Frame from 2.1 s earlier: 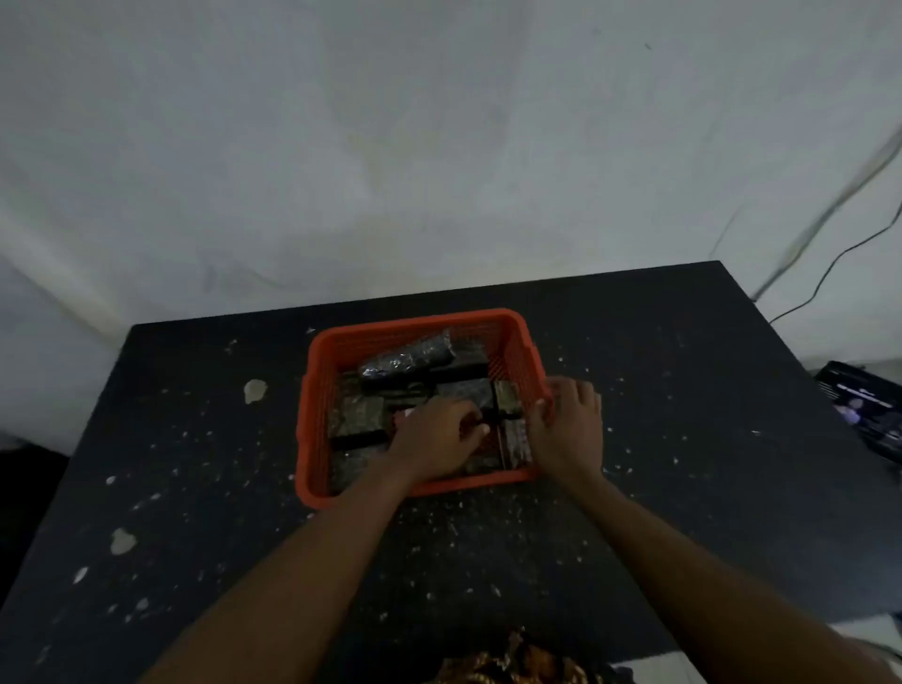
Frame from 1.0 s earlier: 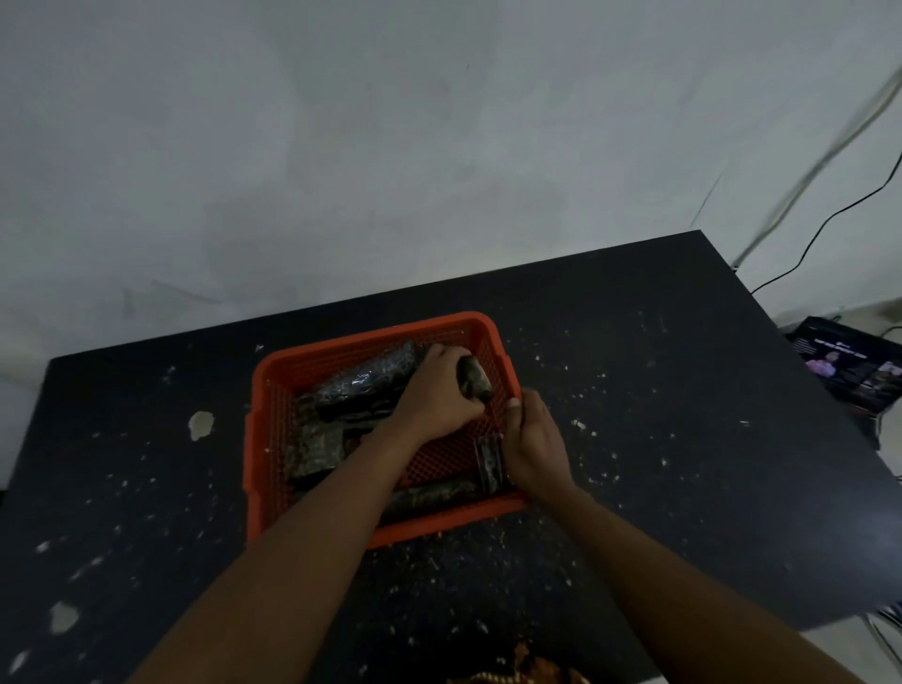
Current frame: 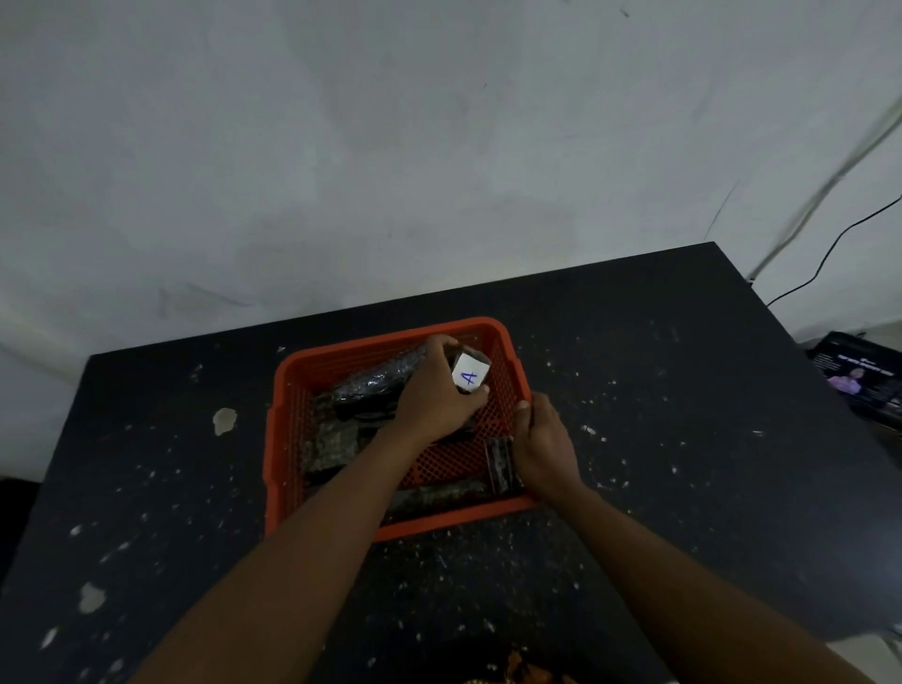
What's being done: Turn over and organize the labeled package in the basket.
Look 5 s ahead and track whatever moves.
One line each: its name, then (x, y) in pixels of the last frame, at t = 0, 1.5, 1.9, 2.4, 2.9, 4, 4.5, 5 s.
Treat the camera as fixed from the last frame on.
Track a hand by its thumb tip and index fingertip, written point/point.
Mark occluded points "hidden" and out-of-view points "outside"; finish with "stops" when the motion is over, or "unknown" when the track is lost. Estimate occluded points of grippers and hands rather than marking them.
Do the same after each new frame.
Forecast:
small cube-shaped package labeled A: (469, 369) (490, 369) (488, 379) (491, 370) (483, 367) stops
small narrow package with full-face A label: (500, 465) (500, 465) (500, 465) (500, 465) (507, 463) (467, 417) (460, 407) (485, 405)
left hand: (485, 388)/(459, 346) (476, 367)/(498, 328) (499, 390)/(486, 346) (492, 377)/(494, 352) (531, 479)/(531, 442) (502, 444)/(469, 382) (467, 447)/(450, 377) (473, 397)/(474, 370)
right hand: (520, 400)/(515, 412) (521, 401)/(518, 417) (521, 402)/(517, 415) (522, 401)/(517, 416) (530, 416)/(517, 428) stops

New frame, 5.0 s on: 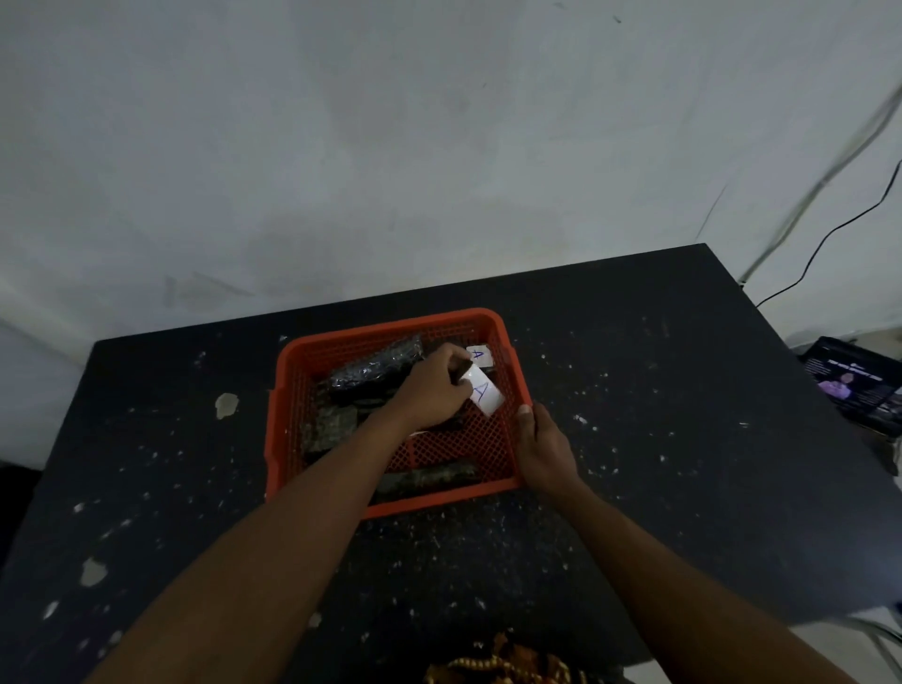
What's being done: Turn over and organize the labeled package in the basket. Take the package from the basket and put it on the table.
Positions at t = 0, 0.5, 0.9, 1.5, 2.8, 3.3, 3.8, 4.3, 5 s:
small narrow package with full-face A label: (481, 391) (494, 401) (495, 410) (488, 405) stops
left hand: (468, 383)/(470, 357) (501, 412)/(495, 372) (500, 424)/(494, 386) (435, 419)/(439, 408) (441, 417)/(423, 381) (412, 394)/(409, 389) (434, 396)/(427, 405) (372, 374)/(368, 375) (287, 412)/(286, 409)
right hand: (521, 401)/(511, 417) (522, 401)/(510, 420) (522, 401)/(512, 424) (486, 394)/(493, 369) (507, 395)/(515, 386) (511, 397)/(514, 388) (505, 396)/(515, 382) (480, 383)/(491, 352) (386, 370)/(367, 351)

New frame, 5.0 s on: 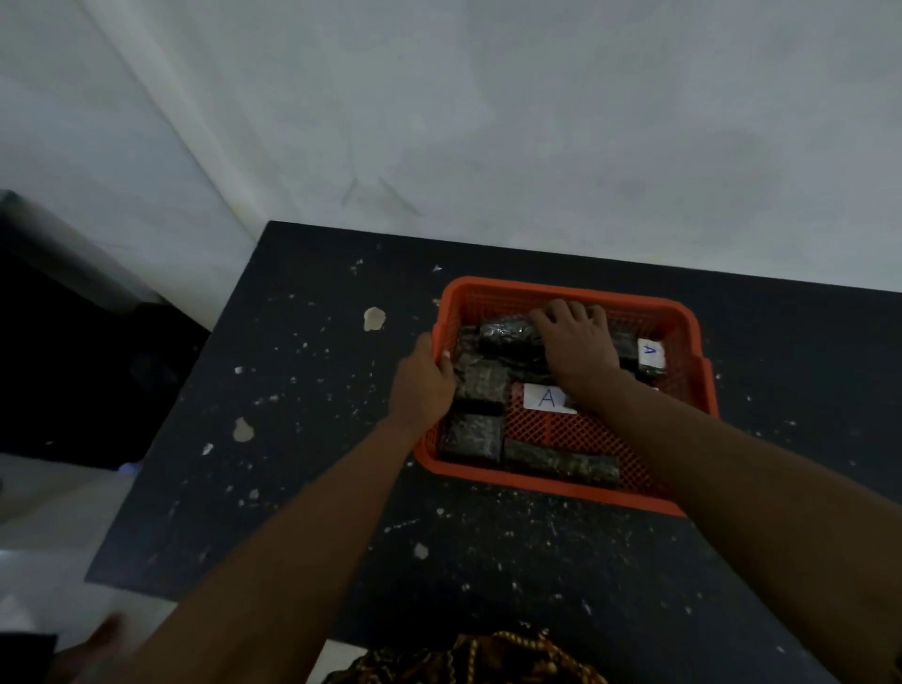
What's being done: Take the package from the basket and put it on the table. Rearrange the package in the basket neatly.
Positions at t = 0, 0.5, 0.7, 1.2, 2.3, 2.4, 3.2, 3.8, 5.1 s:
long shiny plastic-wrapped package labeled A: (524, 334) (519, 304) (522, 310) (550, 315) (767, 460) (760, 464) (762, 474) stops
olive-green package with faint A label: (482, 382) (482, 382) (482, 382) (482, 382) (482, 382) (482, 382) (482, 382) (478, 384) (503, 370)
left hand: (443, 350)/(441, 346) (443, 352)/(444, 356) (443, 351)/(445, 353) (461, 355)/(435, 321) (696, 519)/(659, 481) (693, 513)/(657, 488) (560, 417)/(559, 412) (440, 401)/(425, 377) (439, 385)/(438, 381)
right hand: (550, 340)/(534, 313) (545, 293)/(538, 293) (549, 300)/(538, 305) (576, 314)/(567, 310) (787, 470)/(788, 457) (783, 474)/(783, 461) (649, 413)/(642, 392) (490, 415)/(507, 372) (511, 400)/(523, 349)

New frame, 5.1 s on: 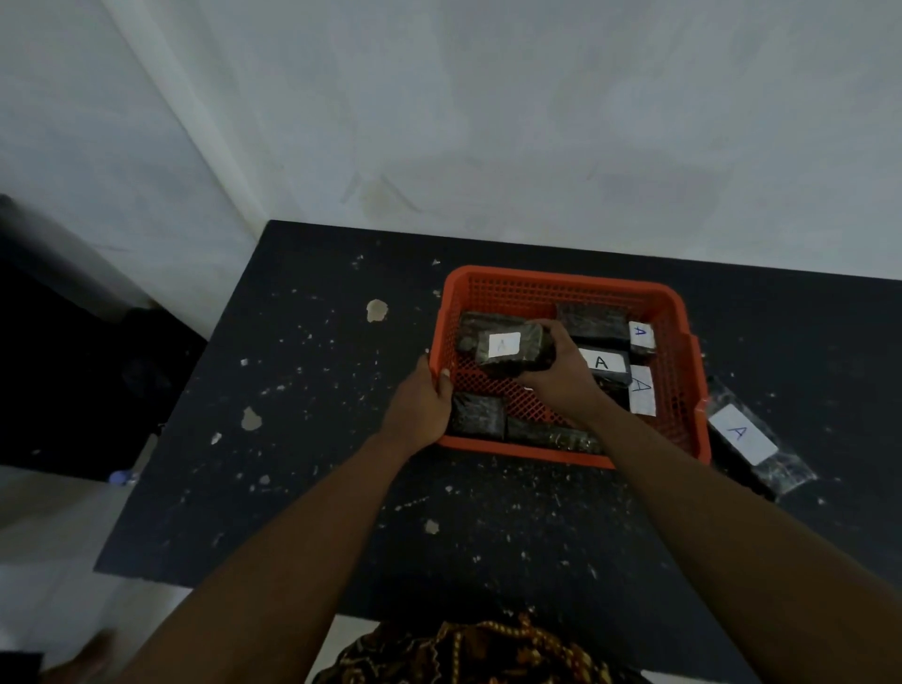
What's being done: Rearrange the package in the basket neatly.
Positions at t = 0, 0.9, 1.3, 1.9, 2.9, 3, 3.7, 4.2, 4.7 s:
olive-green package with faint A label: (509, 346) (488, 361) stops
short black package labeled A: (476, 416) (476, 416) (476, 416) (479, 409) (505, 405) (500, 401) (510, 383) (479, 418) (477, 415)
right hand: (515, 378)/(526, 330) (496, 380)/(515, 348) (504, 399)/(520, 397) (492, 428)/(505, 400) (520, 407)/(527, 384) (518, 406)/(525, 380) (518, 386)/(521, 361) (480, 411)/(483, 392) (494, 404)/(495, 393)

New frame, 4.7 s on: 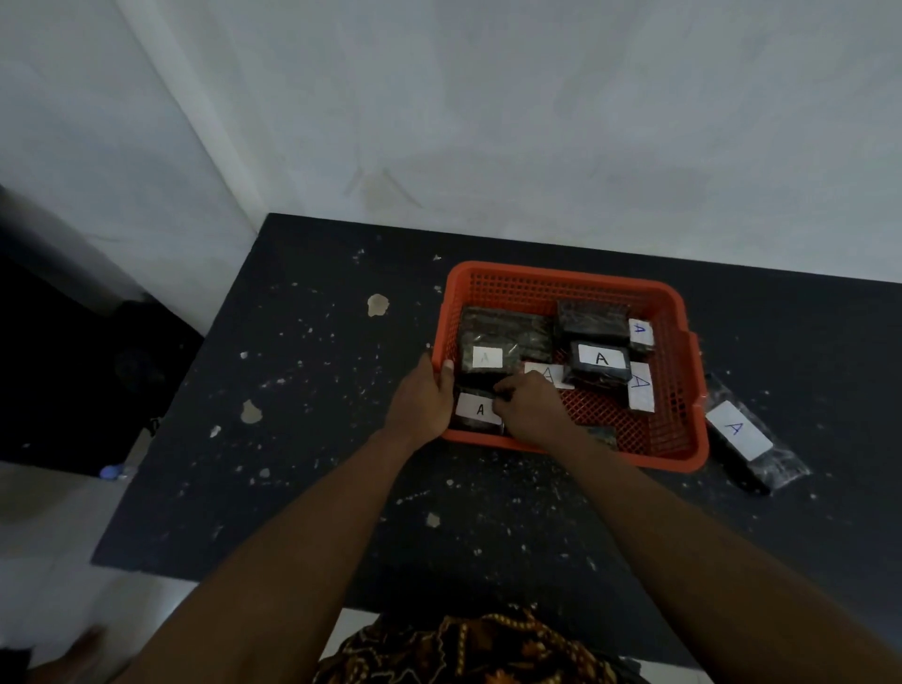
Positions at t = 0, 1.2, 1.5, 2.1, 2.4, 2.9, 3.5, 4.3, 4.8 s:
long slim dark package labeled A: (595, 436) (553, 429) (568, 405) (590, 396) (587, 397) (588, 411) (564, 433) stops
left hand: (448, 358)/(446, 357) (543, 450)/(505, 440) (543, 447)/(502, 436) (544, 448)/(503, 434) (544, 449)/(504, 434) (544, 448)/(503, 436) (545, 447)/(503, 438) (489, 353)/(476, 336) (459, 343)/(451, 329)
right hand: (496, 399)/(496, 388) (587, 435)/(584, 431) (589, 424)/(596, 417) (608, 434)/(619, 390) (604, 438)/(611, 390) (609, 430)/(607, 403) (586, 436)/(574, 425) (550, 379)/(548, 372) (535, 335)/(534, 315)

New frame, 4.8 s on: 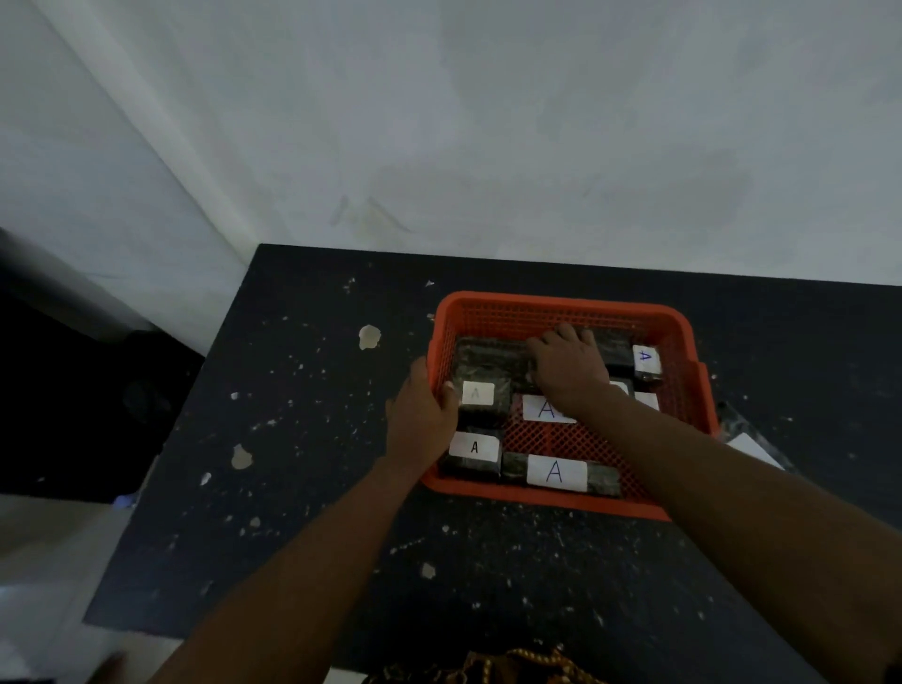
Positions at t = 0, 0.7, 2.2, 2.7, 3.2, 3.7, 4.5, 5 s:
long wide dark package labeled A: (500, 355) (495, 356) (528, 338) (506, 357) (506, 360) stops
left hand: (448, 382)/(440, 366) (447, 380)/(442, 369) (448, 380)/(444, 373) (447, 380)/(444, 377) (447, 381)/(443, 379) (447, 382)/(442, 378) (471, 341)/(457, 296) (516, 305)/(510, 302)
right hand: (531, 367)/(529, 344) (525, 372)/(530, 337) (551, 351)/(582, 322) (529, 364)/(547, 340) (538, 363)/(544, 363) (543, 382)/(544, 390) (567, 361)/(568, 334) (560, 375)/(560, 325)

